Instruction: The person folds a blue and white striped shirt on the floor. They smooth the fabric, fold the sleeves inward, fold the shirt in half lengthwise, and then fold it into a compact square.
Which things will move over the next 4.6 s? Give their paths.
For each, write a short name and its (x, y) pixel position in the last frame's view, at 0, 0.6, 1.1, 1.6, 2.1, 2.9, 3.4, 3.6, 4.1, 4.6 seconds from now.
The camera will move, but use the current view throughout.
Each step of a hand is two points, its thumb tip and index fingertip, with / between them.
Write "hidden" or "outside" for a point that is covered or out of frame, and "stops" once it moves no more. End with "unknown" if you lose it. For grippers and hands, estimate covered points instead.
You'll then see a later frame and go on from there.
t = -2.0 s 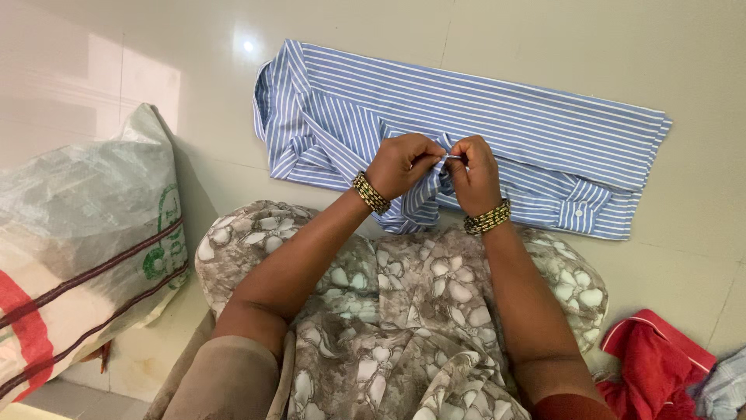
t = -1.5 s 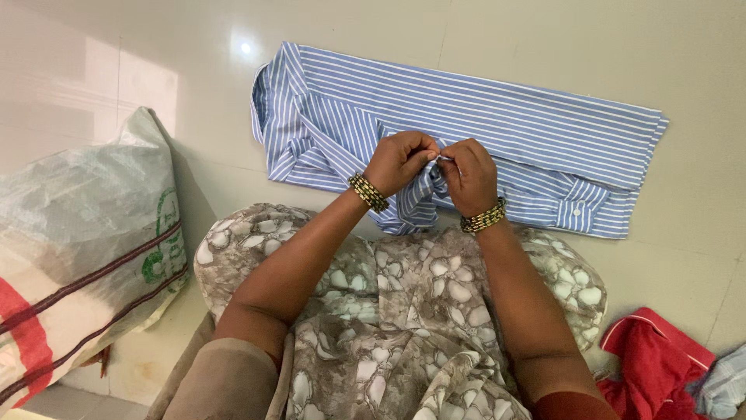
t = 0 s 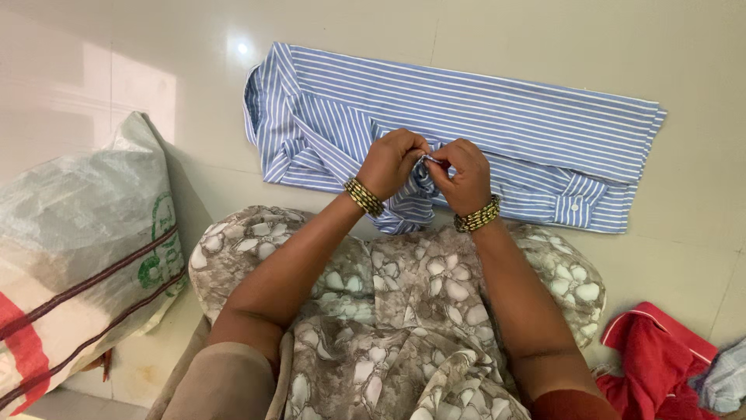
blue and white striped shirt: (446, 126) (445, 126) (445, 126) (444, 132) (439, 139) (397, 259) (407, 233) (401, 254) (395, 259) (391, 267)
left hand: (422, 150)/(424, 147) (418, 151)/(423, 154) (423, 157)/(416, 153) (419, 154)/(408, 144) (437, 169)/(431, 149) (431, 347)/(429, 343) (433, 368)/(428, 341) (422, 366)/(409, 322) (442, 381)/(453, 354) (431, 369)/(427, 343)
right hand: (429, 159)/(434, 157) (425, 163)/(433, 158) (436, 154)/(440, 153) (455, 146)/(458, 138) (473, 178)/(465, 165) (458, 383)/(465, 353) (525, 389)/(506, 405) (497, 419)/outside (495, 413)/outside (454, 387)/(473, 385)

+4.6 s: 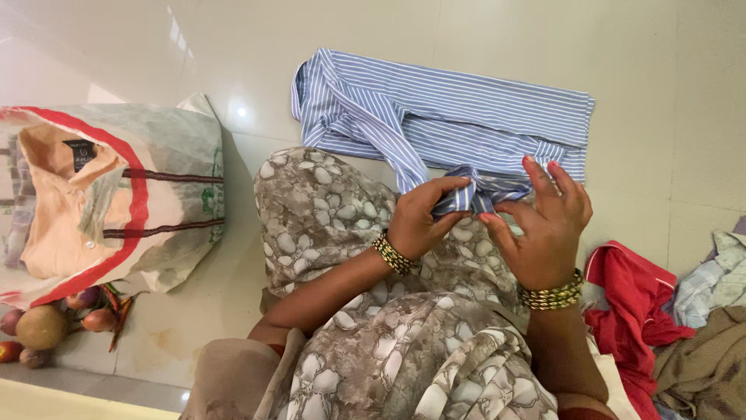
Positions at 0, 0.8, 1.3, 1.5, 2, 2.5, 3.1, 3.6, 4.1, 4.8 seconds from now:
left hand: (467, 213)/(464, 179) (472, 217)/(483, 197) (481, 225)/(481, 201) (464, 241)/(469, 210) (466, 261)/(486, 210) (462, 236)/(466, 211) (353, 130)/(356, 124) (352, 90)/(353, 84) (358, 64)/(355, 50) (401, 98)/(391, 78)
right hand: (486, 217)/(501, 209) (526, 207)/(521, 208) (498, 233)/(508, 200) (515, 263)/(498, 258) (486, 270)/(491, 273) (511, 239)/(504, 223) (635, 72)/(632, 76) (561, 110)/(566, 108) (548, 124)/(567, 118) (491, 111)/(501, 97)

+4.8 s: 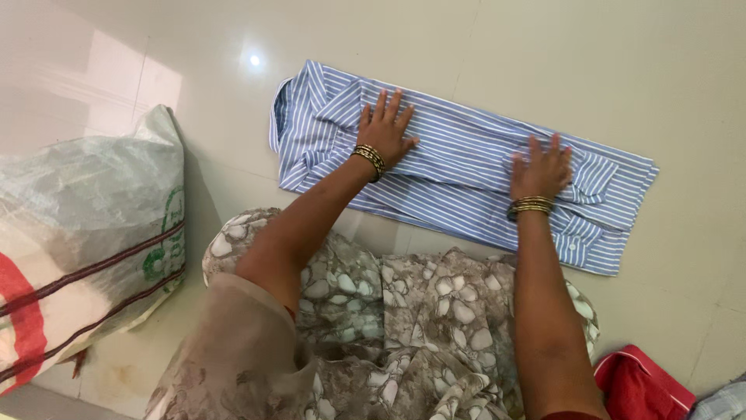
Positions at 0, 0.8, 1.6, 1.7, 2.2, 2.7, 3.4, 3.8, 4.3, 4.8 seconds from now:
blue and white striped shirt: (457, 173) (466, 172) (462, 164) (462, 165) (460, 158) (461, 163) (457, 162) (456, 166) (458, 161) (461, 164)
left hand: (416, 138)/(408, 107) (384, 117)/(380, 83) (380, 108)/(374, 79) (393, 111)/(384, 82) (432, 155)/(427, 127) (453, 133)/(441, 100) (426, 118)/(416, 87) (423, 134)/(409, 102) (433, 167)/(424, 135) (399, 166)/(400, 165)
right hand: (526, 158)/(543, 142) (366, 113)/(377, 86) (537, 141)/(569, 128) (535, 146)/(568, 134) (458, 169)/(475, 146) (479, 131)/(500, 110) (513, 128)/(544, 109) (532, 158)/(570, 147) (479, 179)/(506, 159) (528, 193)/(532, 178)

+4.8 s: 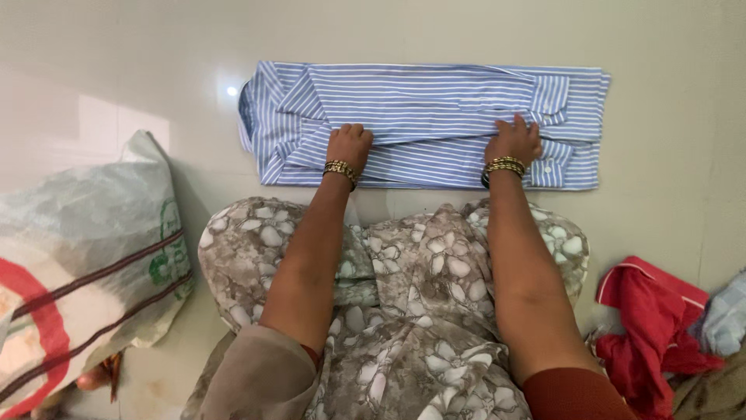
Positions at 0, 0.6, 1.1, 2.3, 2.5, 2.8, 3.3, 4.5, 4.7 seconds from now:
left hand: (366, 141)/(367, 140) (356, 92)/(352, 75) (330, 92)/(321, 68) (398, 105)/(381, 77) (410, 122)/(401, 95) (375, 115)/(363, 91) (407, 124)/(396, 87) (345, 96)/(327, 71) (346, 104)/(332, 82)
right hand: (497, 140)/(498, 125) (389, 93)/(381, 84) (331, 95)/(342, 69) (410, 113)/(429, 78) (393, 132)/(397, 101) (453, 111)/(470, 86) (382, 108)/(385, 82) (497, 115)/(515, 90) (558, 123)/(586, 118)

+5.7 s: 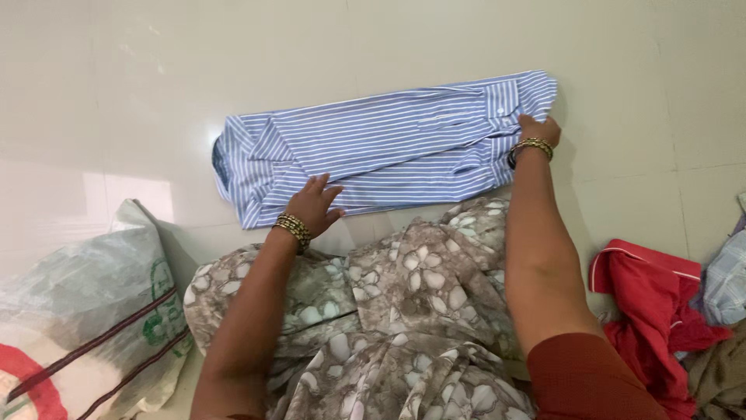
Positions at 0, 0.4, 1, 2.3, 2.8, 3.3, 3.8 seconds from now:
blue and white striped shirt: (385, 152) (351, 158) (340, 161) (337, 164) (327, 158) stops
left hand: (343, 212)/(340, 189) (370, 163)/(371, 157) (351, 151)/(360, 157) (396, 184)/(383, 176) (400, 187)/(390, 193) (351, 165)/(349, 175) (359, 175)/(354, 160)
right hand: (518, 116)/(539, 118) (444, 118)/(459, 114) (434, 152)/(436, 140) (435, 145)/(431, 136) (431, 141)/(425, 136) (390, 181)/(384, 174) (438, 156)/(434, 154)

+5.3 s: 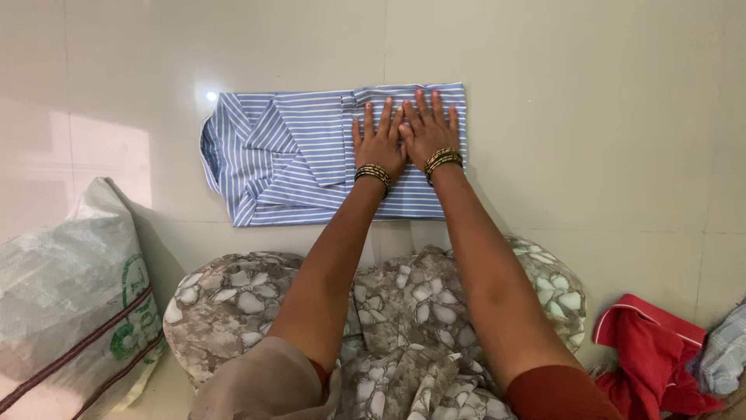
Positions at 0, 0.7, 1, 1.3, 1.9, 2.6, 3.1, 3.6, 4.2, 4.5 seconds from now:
blue and white striped shirt: (338, 155) (338, 153) (339, 157) (343, 161) (340, 158) (339, 165) (341, 160) (338, 157) (350, 164) (345, 162)
left hand: (405, 136)/(400, 107) (386, 172)/(378, 142) (373, 199)/(364, 167) (372, 206)/(369, 175) (354, 211)/(358, 197) (353, 197)/(358, 194) (401, 219)/(406, 207) (386, 207)/(391, 197) (407, 216)/(409, 199) (395, 208)/(384, 177)
right hand: (403, 125)/(408, 99) (412, 160)/(418, 134) (410, 194)/(422, 164) (442, 198)/(453, 169) (438, 214)/(434, 208) (451, 207)/(453, 194) (447, 209)/(454, 196) (454, 206)/(460, 191) (446, 210)/(441, 194) (451, 201)/(451, 197)

